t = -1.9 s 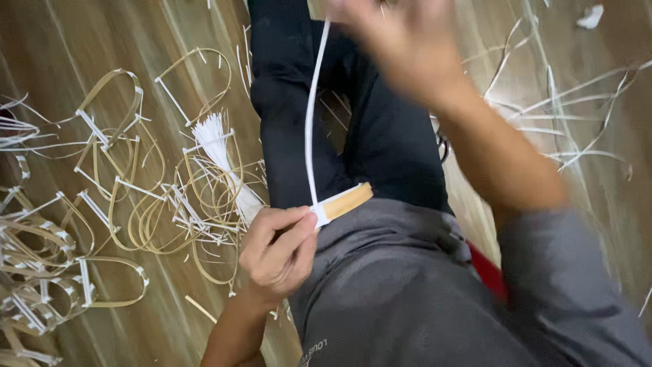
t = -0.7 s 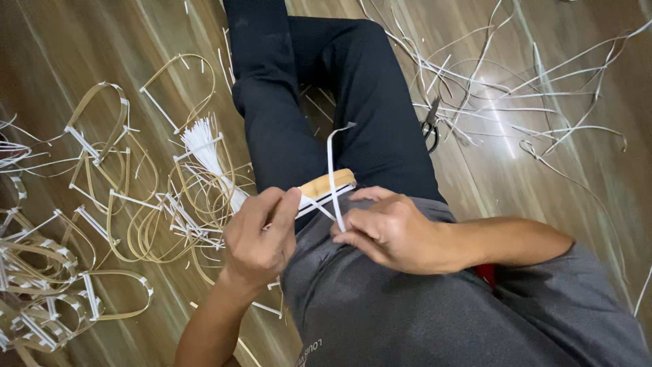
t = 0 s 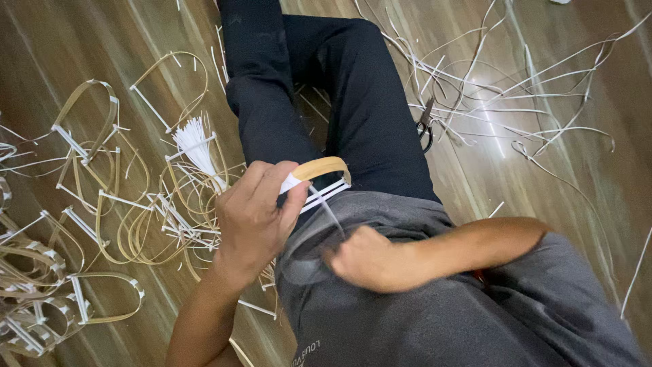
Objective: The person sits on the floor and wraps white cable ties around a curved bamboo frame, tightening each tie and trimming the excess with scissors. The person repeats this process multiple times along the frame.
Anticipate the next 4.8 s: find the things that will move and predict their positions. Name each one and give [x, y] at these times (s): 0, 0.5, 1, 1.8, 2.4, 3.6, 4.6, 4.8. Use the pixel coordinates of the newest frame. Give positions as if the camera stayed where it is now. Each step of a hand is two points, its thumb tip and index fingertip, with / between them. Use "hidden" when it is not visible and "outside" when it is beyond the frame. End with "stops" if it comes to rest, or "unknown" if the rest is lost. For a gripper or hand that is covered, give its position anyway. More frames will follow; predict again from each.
curved bamboo frame with white crossbars: [311, 171] [316, 182] [319, 174] [304, 185] [271, 160] [277, 159] [257, 154] [258, 155]
long white binding strip: [326, 209] [327, 243] [294, 215] [336, 263] [172, 256] [290, 213] [75, 258] [159, 271]
left hand: [304, 182]/[293, 167] [308, 191]/[294, 170] [307, 194]/[291, 173] [285, 210]/[281, 205] [38, 318]/[2, 328] [261, 173]/[262, 165] outside outside
right hand: [338, 262]/[337, 254] [303, 157]/[293, 138] [297, 261]/[276, 247] [313, 189]/[301, 156] [282, 161]/[273, 142] [273, 167]/[266, 151] [273, 155]/[265, 142] [274, 158]/[266, 144]

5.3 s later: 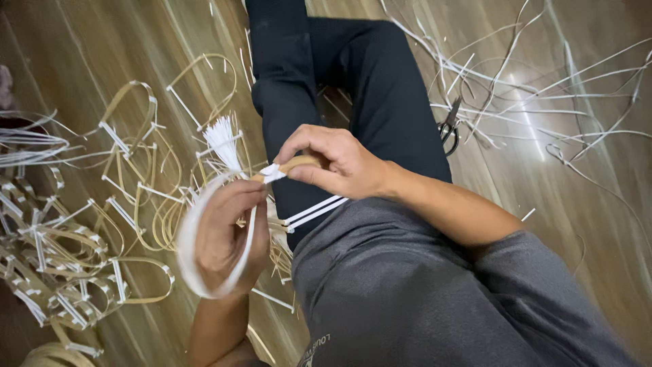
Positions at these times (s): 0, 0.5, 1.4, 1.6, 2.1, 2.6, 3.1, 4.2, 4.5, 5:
curved bamboo frame with white crossbars: [285, 169] [262, 202] [255, 210] [256, 212] [256, 212] [254, 216] [257, 219] [261, 229] [266, 226] [288, 223]
long white binding strip: [204, 275] [229, 283] [211, 290] [235, 289] [221, 290] [233, 292] [240, 293] [243, 300] [250, 300] [306, 275]
left hand: [259, 199]/[253, 200] [248, 218]/[245, 222] [260, 230]/[255, 231] [267, 238]/[260, 236] [260, 229]/[255, 225] [259, 248]/[253, 246] [263, 252]/[260, 246] [262, 250]/[256, 254] [265, 251]/[262, 248] [260, 198]/[261, 192]
right hand: [292, 174]/[283, 159] [289, 199]/[279, 189] [286, 206]/[275, 197] [286, 210]/[276, 201] [284, 218]/[273, 208] [284, 219]/[277, 209] [286, 221]/[281, 212] [291, 235]/[272, 233] [297, 232]/[280, 227] [320, 223]/[315, 218]

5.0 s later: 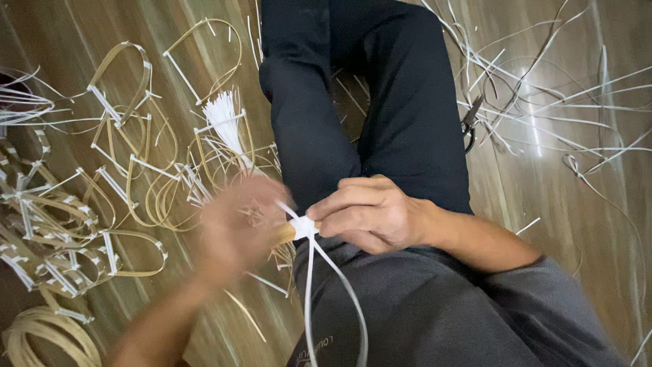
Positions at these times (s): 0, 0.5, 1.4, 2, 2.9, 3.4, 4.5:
curved bamboo frame with white crossbars: [295, 229] [297, 241] [310, 224] [308, 197] [320, 188] [320, 182] [286, 246]
long white binding strip: [311, 285] [337, 188] [248, 243] [275, 299] [305, 306] [320, 274] [340, 302]
left hand: [267, 199]/[268, 193] [250, 163]/[249, 158] [297, 224]/[297, 220] [307, 237]/[296, 231] [294, 238]/[290, 228] [295, 208]/[289, 193] [352, 228]/[360, 224]
right hand: [328, 231]/[325, 227] [338, 231]/[334, 234] [344, 225]/[331, 229] [330, 194]/[305, 182] [298, 221]/[293, 222] [300, 217]/[296, 219] [361, 240]/[345, 227]

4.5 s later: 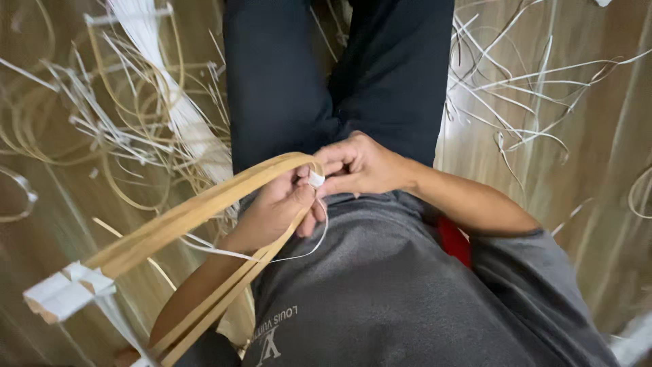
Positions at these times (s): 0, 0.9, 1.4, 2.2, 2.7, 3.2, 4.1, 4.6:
curved bamboo frame with white crossbars: [229, 192] [283, 250] [270, 223] [260, 210] [246, 190] [245, 195] [239, 185] [235, 187]
long white binding strip: [290, 257] [235, 288] [268, 260] [268, 262] [296, 208] [207, 272] [283, 251] [208, 254]
left hand: [312, 177]/[318, 175] [330, 213]/[337, 209] [332, 180]/[327, 162] [320, 179]/[315, 163] [298, 213]/[299, 206] [165, 265]/[157, 252] [305, 222]/[311, 215] [52, 298]/[37, 289]
right hand: [320, 192]/[302, 176] [335, 200]/[316, 183] [328, 195]/[312, 184] [331, 201]/[311, 187] stops

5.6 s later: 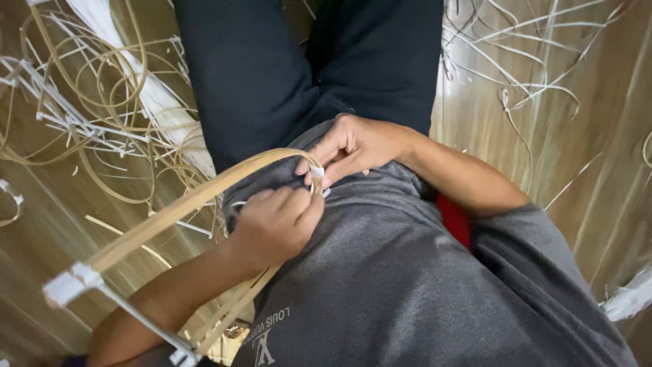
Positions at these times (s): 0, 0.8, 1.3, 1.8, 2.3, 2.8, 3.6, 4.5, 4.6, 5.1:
curved bamboo frame with white crossbars: [224, 183] [220, 179] [219, 175] [221, 171] [217, 172] [221, 163] [224, 172] [223, 173] [223, 169] [223, 165]
long white binding strip: [236, 206] [233, 203] [224, 209] [223, 208] [225, 203] [226, 202] [222, 136] [246, 127] [247, 127] [240, 118]
left hand: [313, 206]/[314, 195] [311, 198]/[317, 181] [313, 195]/[317, 182] [317, 187]/[315, 184] [317, 187]/[314, 183] [318, 178]/[305, 193] [172, 110]/[159, 101] [319, 199]/[320, 191] [326, 202]/[325, 196] [304, 173]/[307, 173]

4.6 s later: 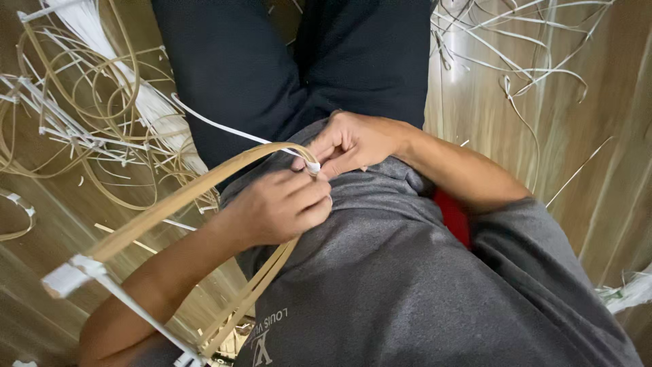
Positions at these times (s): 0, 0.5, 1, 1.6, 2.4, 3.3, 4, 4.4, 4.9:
curved bamboo frame with white crossbars: [219, 175] [218, 172] [217, 171] [217, 171] [222, 181] [217, 177] [94, 62] [287, 57] [288, 47]
long white binding strip: [239, 133] [230, 125] [233, 125] [233, 123] [239, 157] [198, 114] [254, 188] [283, 226] [296, 185]
black-handled scissors: hidden hidden hidden hidden hidden [435, 27] [435, 27] [437, 16] [428, 2]
left hand: [323, 204]/[322, 198] [298, 176]/[302, 176] [314, 202]/[308, 204] [312, 198]/[311, 191] [304, 160]/[301, 155] [262, 149]/[268, 149] [55, 226]/[25, 222] [322, 133]/[317, 128] [322, 119]/[319, 110]
right hand: [321, 180]/[294, 165] [319, 180]/[291, 168] [318, 177]/[292, 166] [319, 178]/[292, 164] [323, 180]/[301, 171] [301, 178]/[274, 168] unknown

